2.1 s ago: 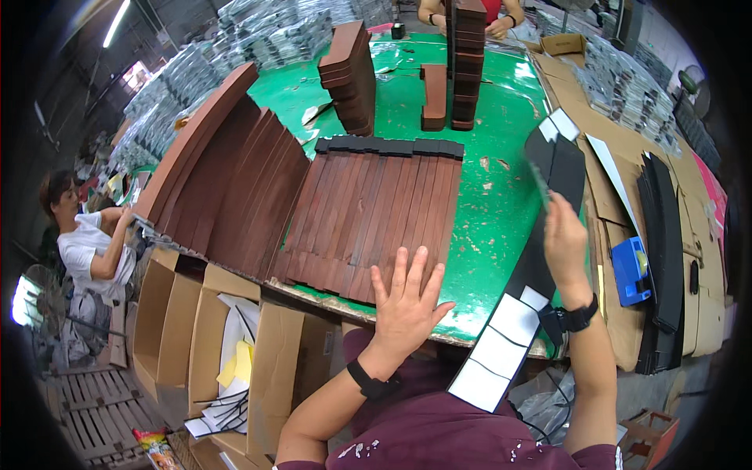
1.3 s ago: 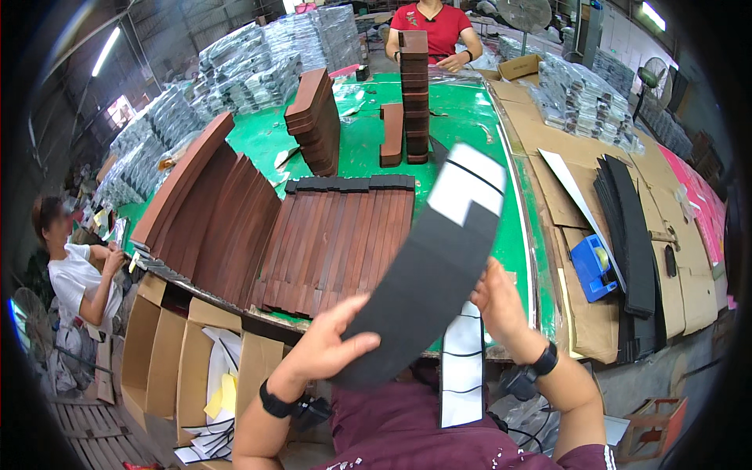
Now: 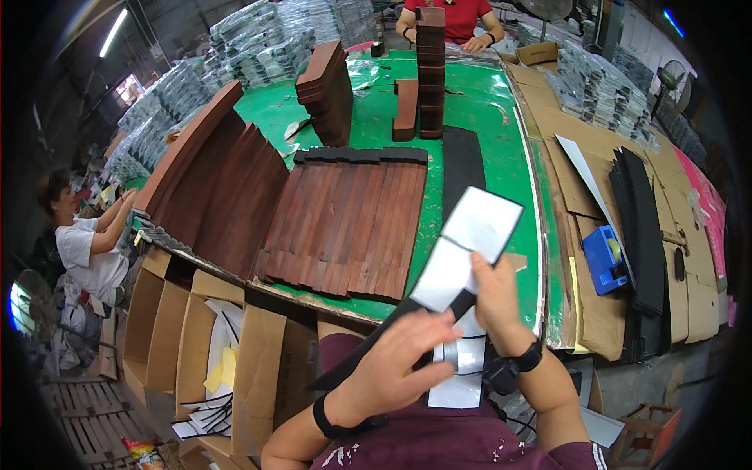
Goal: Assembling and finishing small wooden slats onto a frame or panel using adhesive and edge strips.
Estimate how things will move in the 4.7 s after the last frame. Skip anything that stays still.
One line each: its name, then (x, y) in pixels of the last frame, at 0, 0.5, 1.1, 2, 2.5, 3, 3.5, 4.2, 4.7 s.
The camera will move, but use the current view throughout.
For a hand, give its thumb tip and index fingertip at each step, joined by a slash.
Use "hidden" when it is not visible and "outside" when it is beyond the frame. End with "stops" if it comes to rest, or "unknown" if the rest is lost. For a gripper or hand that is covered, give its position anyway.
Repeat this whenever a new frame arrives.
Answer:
black foam pad sheet with white backing: (425, 300) (468, 299) (473, 275) (473, 275) (473, 275) (473, 275) (465, 283) (465, 296) (470, 278)
small black foam pad: (461, 304) (385, 306) (402, 298) (405, 290) (404, 295) (403, 297) (413, 283) stops
small black foam pad: hidden hidden hidden hidden hidden hidden (501, 251) (486, 280) (387, 308)
left hand: (430, 357)/(434, 360) (389, 320)/(375, 291) (407, 312)/(393, 298) (405, 306)/(390, 302) (404, 306)/(389, 302) (406, 309)/(393, 308) (417, 298)/(397, 284) (457, 329)/(442, 302) (383, 320)/(372, 311)
right hand: (476, 252)/(473, 241) (493, 246)/(503, 205) (413, 317)/(404, 275) (409, 316)/(394, 264) (409, 315)/(387, 278) (410, 312)/(387, 278) (496, 261)/(500, 234) (476, 292)/(488, 281) (407, 310)/(401, 277)

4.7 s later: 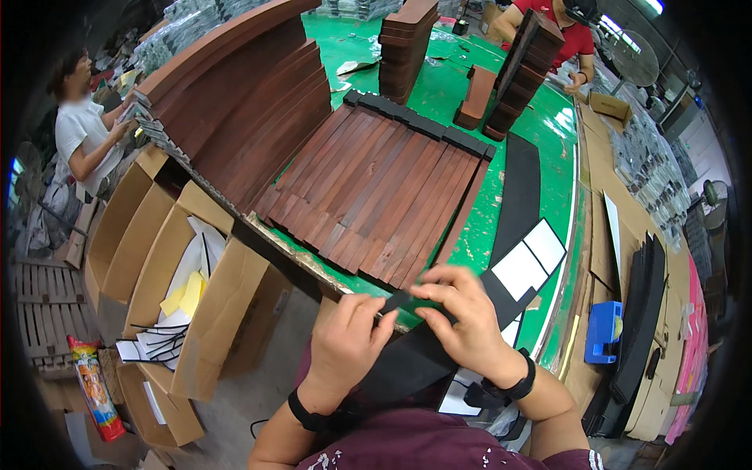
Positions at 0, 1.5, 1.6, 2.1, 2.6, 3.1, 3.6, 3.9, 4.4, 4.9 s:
small black foam pad: (396, 302) (415, 277) (415, 276) (415, 276) (416, 277) (411, 284) (409, 282) (422, 284) (422, 285) (427, 280)
left hand: (386, 313)/(379, 301) (407, 293)/(394, 289) (406, 292)/(393, 287) (406, 295)/(391, 288) (406, 295)/(391, 289) (405, 295)/(391, 289) (403, 295)/(390, 286) (414, 298)/(403, 290) stops

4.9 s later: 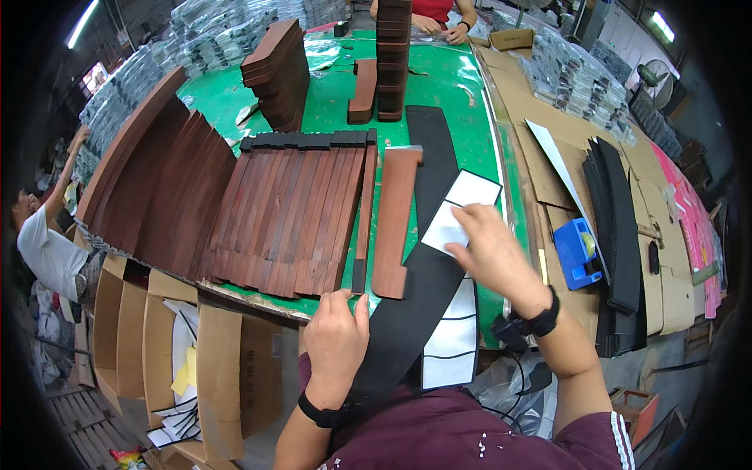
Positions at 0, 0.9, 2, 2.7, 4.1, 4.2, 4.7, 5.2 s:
small black foam pad: hidden (419, 296) (334, 287) (344, 276) (338, 286) (340, 283) (340, 284) (349, 278)
left hand: (362, 298)/(346, 295) (403, 330)/(385, 305) (347, 299)/(333, 292) (349, 289)/(333, 286) (345, 302)/(329, 292) (348, 298)/(334, 292) (349, 313)/(325, 292) (361, 299)/(334, 269)
right hand: (449, 248)/(455, 207) (423, 304)/(438, 293) (359, 302)/(349, 259) (362, 300)/(343, 248) (356, 298)/(329, 261) (358, 295)/(332, 259) (373, 299)/(365, 234) (413, 300)/(431, 268)

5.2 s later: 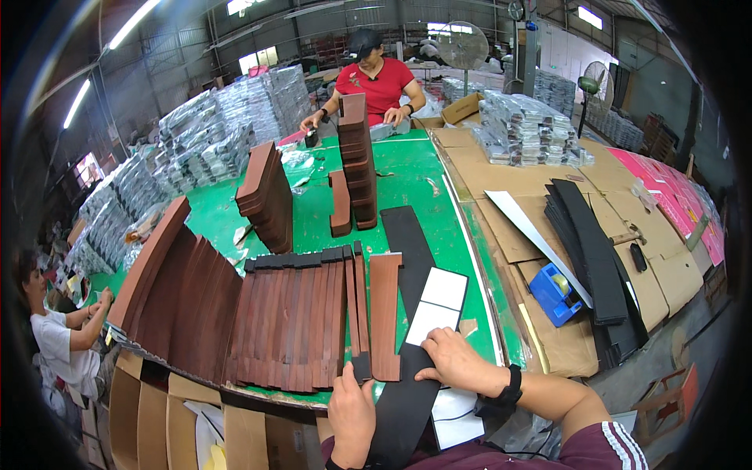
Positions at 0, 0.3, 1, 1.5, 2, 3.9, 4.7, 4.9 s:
black foam pad sheet with white backing: (418, 362) (422, 367) (427, 376) (430, 376) (431, 395) (390, 414) stops
small black foam pad: hidden hidden hidden hidden (428, 377) (369, 401) (340, 387) (344, 378)
left hand: (371, 385)/(344, 363) (385, 408)/(363, 393) (421, 427)/(411, 397) (425, 405)/(411, 378) (410, 400)/(400, 384) (380, 412)/(358, 402) (350, 399)/(337, 394) (354, 392)/(340, 389)
right hand: (418, 378)/(428, 347) (419, 386)/(428, 355) (425, 388)/(423, 353) (424, 382)/(434, 357) (431, 392)/(432, 376) (375, 394)/(371, 383) (358, 389)/(346, 355) (365, 387)/(349, 356)

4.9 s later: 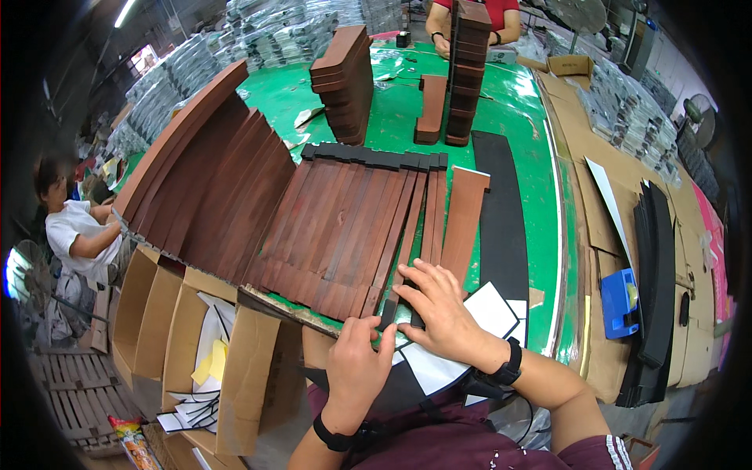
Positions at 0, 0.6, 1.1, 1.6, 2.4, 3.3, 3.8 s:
left hand: (391, 331)/(378, 323) (388, 321)/(371, 316) (386, 319)/(370, 316) (390, 323)/(373, 317) (392, 326)/(376, 322) (385, 334)/(370, 324) (392, 366)/(380, 356)
right hand: (404, 326)/(399, 286) (398, 326)/(398, 278) (396, 326)/(396, 278) (399, 322)/(383, 290) (400, 325)/(386, 284) (389, 411)/(392, 409) (400, 358)/(401, 331)

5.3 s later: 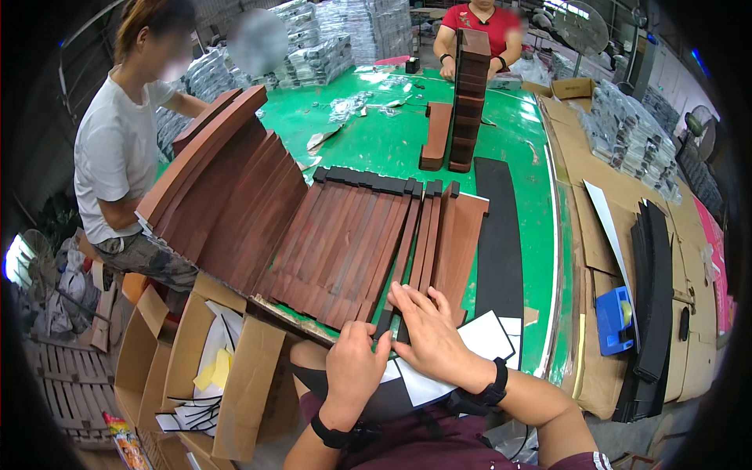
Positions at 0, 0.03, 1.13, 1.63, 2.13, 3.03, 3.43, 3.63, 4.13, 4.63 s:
left hand: (388, 336)/(371, 332) (388, 336)/(371, 333) (387, 331)/(371, 332) (390, 334)/(371, 329) (385, 339)/(372, 335) (389, 328)/(374, 324) (375, 339)/(362, 327) (344, 333)/(332, 323) (336, 325)/(328, 316) (362, 335)/(351, 319)
right hand: (394, 342)/(397, 282) (394, 343)/(396, 283) (392, 339)/(393, 288) (393, 338)/(386, 301) (392, 338)/(385, 297) (392, 330)/(384, 282) (392, 332)/(387, 289) (366, 369)/(359, 340) (359, 409)/(359, 388) (370, 394)/(368, 388)

